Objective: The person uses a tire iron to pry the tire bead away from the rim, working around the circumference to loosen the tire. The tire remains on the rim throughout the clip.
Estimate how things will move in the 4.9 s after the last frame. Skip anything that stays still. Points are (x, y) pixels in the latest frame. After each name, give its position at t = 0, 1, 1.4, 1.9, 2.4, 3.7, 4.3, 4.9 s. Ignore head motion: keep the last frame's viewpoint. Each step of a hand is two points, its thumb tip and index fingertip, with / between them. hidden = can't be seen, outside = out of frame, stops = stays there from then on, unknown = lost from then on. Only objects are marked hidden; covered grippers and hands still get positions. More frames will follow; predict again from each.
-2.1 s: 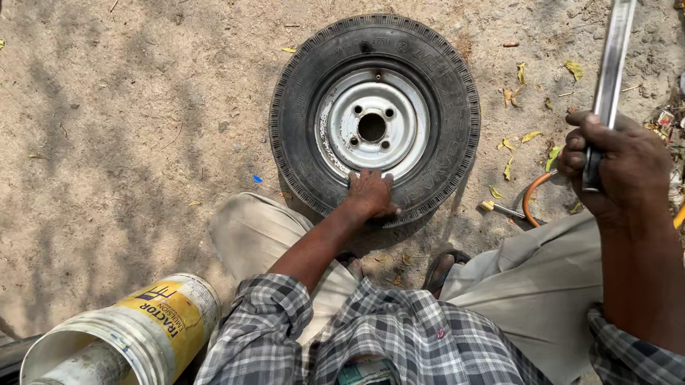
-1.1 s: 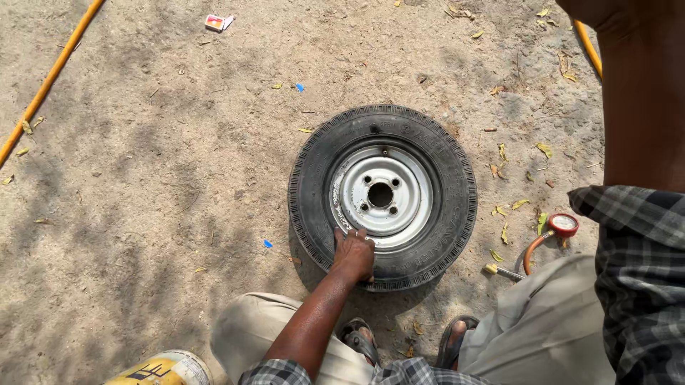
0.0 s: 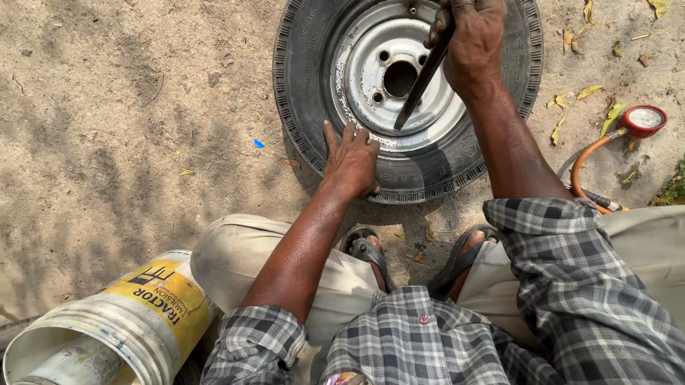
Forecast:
flat steel tire iron: (430, 64) (412, 94) (388, 125) (413, 200) (423, 213) (420, 174) (422, 160) (427, 176)
small black tire on silver rim: (401, 79) (404, 82) (404, 85) (403, 78) (399, 76) (408, 51) stops
left hand: (374, 190)/(374, 146) (383, 195)/(376, 163) (380, 198)/(379, 146) (376, 193)/(378, 138) (375, 196)/(378, 141) outside outside (204, 315)/(94, 227)
right hand: outside/(440, 10) (432, 21)/(423, 36) (362, 133)/(373, 144) (382, 223)/(402, 222) (437, 271)/(415, 229) (430, 197)/(426, 178) (442, 197)/(430, 178) (452, 239)/(455, 220)

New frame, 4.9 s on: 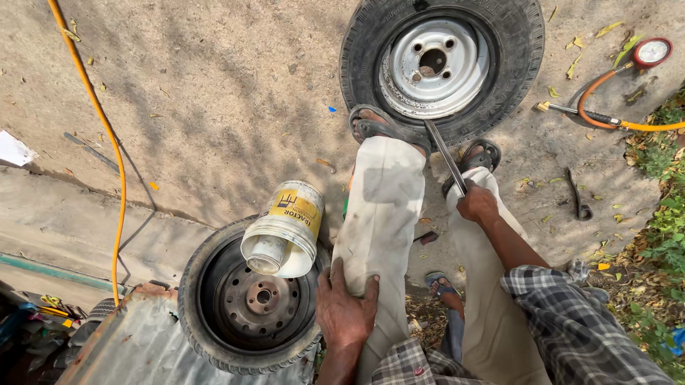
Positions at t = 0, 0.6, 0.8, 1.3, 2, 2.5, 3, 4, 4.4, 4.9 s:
flat steel tire iron: (447, 158) (453, 173) (455, 169) (513, 202) (531, 89) (534, 87) (529, 83) (524, 83) (453, 117) (423, 105)
left hand: (375, 286)/(335, 264) (381, 291)/(341, 271) (384, 293)/(343, 273) (382, 286)/(342, 263) (387, 287)/(348, 264) (393, 283)/(355, 262) (383, 288)/(350, 268) (382, 282)/(354, 267) (383, 240)/(361, 226) (443, 162)/(428, 150)
right hand: (462, 201)/(466, 186) (467, 196)/(470, 207) (472, 202)/(474, 211) (530, 214)/(527, 224) (546, 120)/(546, 107) (545, 108)/(544, 96) (537, 103)/(545, 88) (531, 112)/(537, 101) (495, 142)/(498, 139) (445, 110)/(466, 121)

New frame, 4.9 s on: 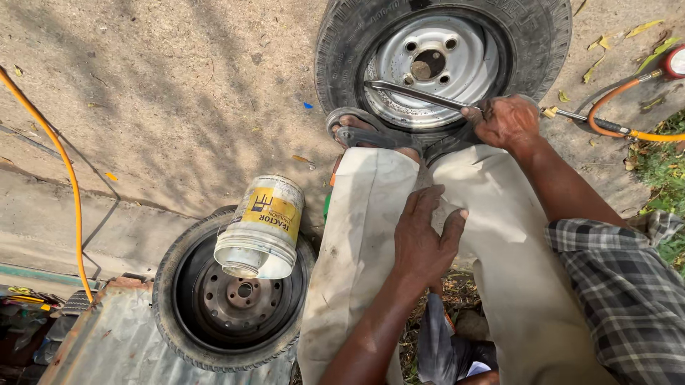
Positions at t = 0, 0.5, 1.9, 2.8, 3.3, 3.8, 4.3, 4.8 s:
flat steel tire iron: (433, 99) (428, 97) (344, 147) (318, 137) (515, 128) (541, 118) (435, 128) (431, 117)
small black tire on silver rim: (431, 63) (431, 63) (415, 71) (404, 65) (437, 66) stops
left hand: (459, 216)/(439, 191) (453, 203)/(434, 180) (273, 158)/(256, 149) (247, 139)/(249, 132) (292, 135)/(295, 131) (345, 166)/(345, 161) (430, 143)/(415, 136) (427, 121)/(443, 110)
right hand: (462, 112)/(487, 125) (460, 97)/(484, 100) (315, 160)/(306, 161) (301, 118)/(300, 115) (493, 177)/(501, 154) (530, 157)/(519, 166) (404, 160)/(389, 156) (404, 134)/(388, 129)

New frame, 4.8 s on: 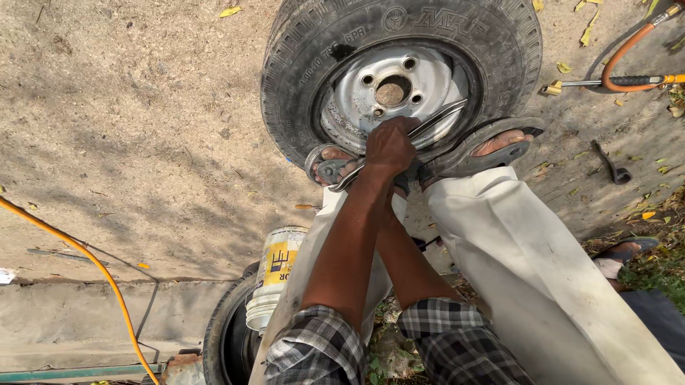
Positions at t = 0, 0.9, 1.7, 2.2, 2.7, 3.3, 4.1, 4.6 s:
flat steel tire iron: (405, 135) (454, 171) (549, 120) (539, 88) (541, 71) (524, 26) (526, 36) (600, 120)
small black tire on silver rim: (395, 88) (386, 89) (389, 93) (375, 95) (382, 92) (347, 40) (380, 108) (382, 78)
left hand: (402, 140)/(416, 122) (474, 162)/(453, 141) (575, 151)/(521, 115) (364, 165)/(347, 146) (247, 274)/(242, 261) (263, 312)/(263, 299) (290, 351)/(271, 328) outside/(312, 364)
right hand: (382, 160)/(364, 159) (448, 199)/(441, 206) (588, 128)/(596, 117) (584, 93)/(610, 82) (583, 82)/(612, 57) (576, 54)/(607, 22) outside (654, 166)/(624, 129)

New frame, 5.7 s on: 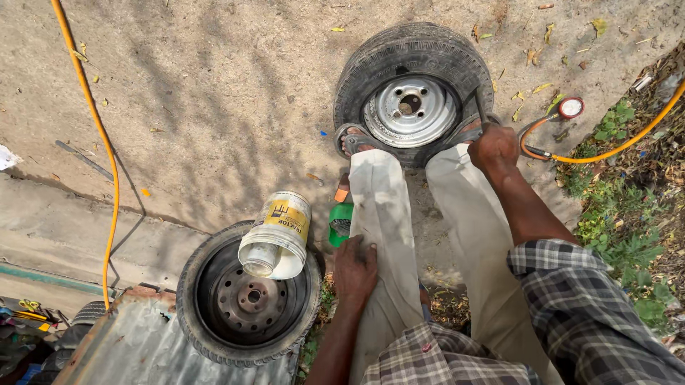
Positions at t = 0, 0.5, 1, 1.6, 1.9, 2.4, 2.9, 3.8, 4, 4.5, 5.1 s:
flat steel tire iron: (483, 115) (491, 114) (500, 118) (430, 133) (424, 117) (413, 122) (382, 106) (363, 61) (362, 58) (363, 14) (412, 129)
small black tire on silver rim: (411, 103) (411, 103) (411, 103) (411, 103) (411, 103) (411, 103) (430, 94) (432, 79) (436, 90) (431, 81) (437, 83)
left hand: (369, 253)/(358, 243) (359, 244)/(348, 235) (376, 229)/(365, 221) (422, 109)/(412, 121) (412, 101)/(408, 105) (397, 102)/(397, 104) (387, 89)/(385, 107) (342, 40)/(338, 46) (334, 38)/(324, 35) (336, 21)/(326, 26) (404, 96)/(391, 107)
right hand: (479, 144)/(479, 137) (486, 148)/(490, 135) (504, 153)/(505, 136) (454, 154)/(457, 157) (446, 133)/(448, 132) (429, 131)/(425, 136) (378, 105)/(376, 107) (337, 61)/(331, 64) (345, 31)/(339, 34) (373, 14)/(369, 9) (412, 154)/(406, 164)

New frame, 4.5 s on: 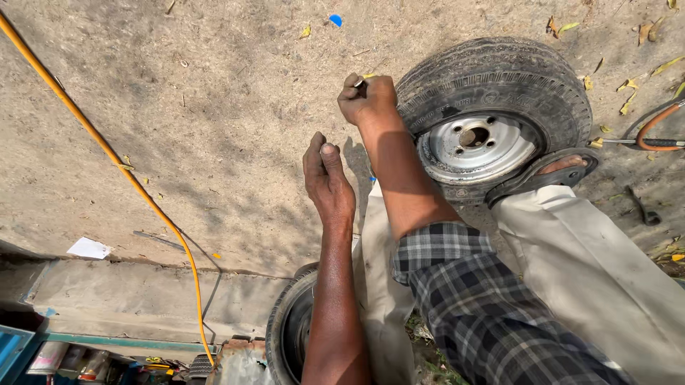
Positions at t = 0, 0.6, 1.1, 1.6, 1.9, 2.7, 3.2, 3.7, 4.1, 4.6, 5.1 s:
flat steel tire iron: (366, 91) (465, 194) (449, 172) (447, 190) (456, 189) (420, 171) (431, 170) (413, 116) (405, 105) (424, 99) (418, 113)
small black tire on silver rim: (477, 132) (486, 134) (486, 134) (486, 134) (499, 127) (491, 140) (505, 159) (496, 139) (491, 131) (505, 144) (514, 137)
left hand: (332, 157)/(323, 147) (445, 165)/(430, 176) (442, 145)/(440, 146) (439, 147)/(438, 150) (462, 166)/(446, 166) (444, 173)/(407, 162) (454, 173)/(425, 169) (386, 86)/(376, 85) (398, 96)/(394, 98) (419, 72)/(418, 80) (366, 78)/(381, 97)
right hand: (379, 86)/(372, 83) (472, 231)/(467, 242) (466, 192)/(469, 201) (461, 211)/(451, 228) (466, 199)/(454, 209) (398, 169)/(384, 172) (397, 153)/(379, 159) (377, 76)/(360, 76) (430, 108)/(412, 116) (539, 257)/(525, 250) (543, 261)/(534, 254)

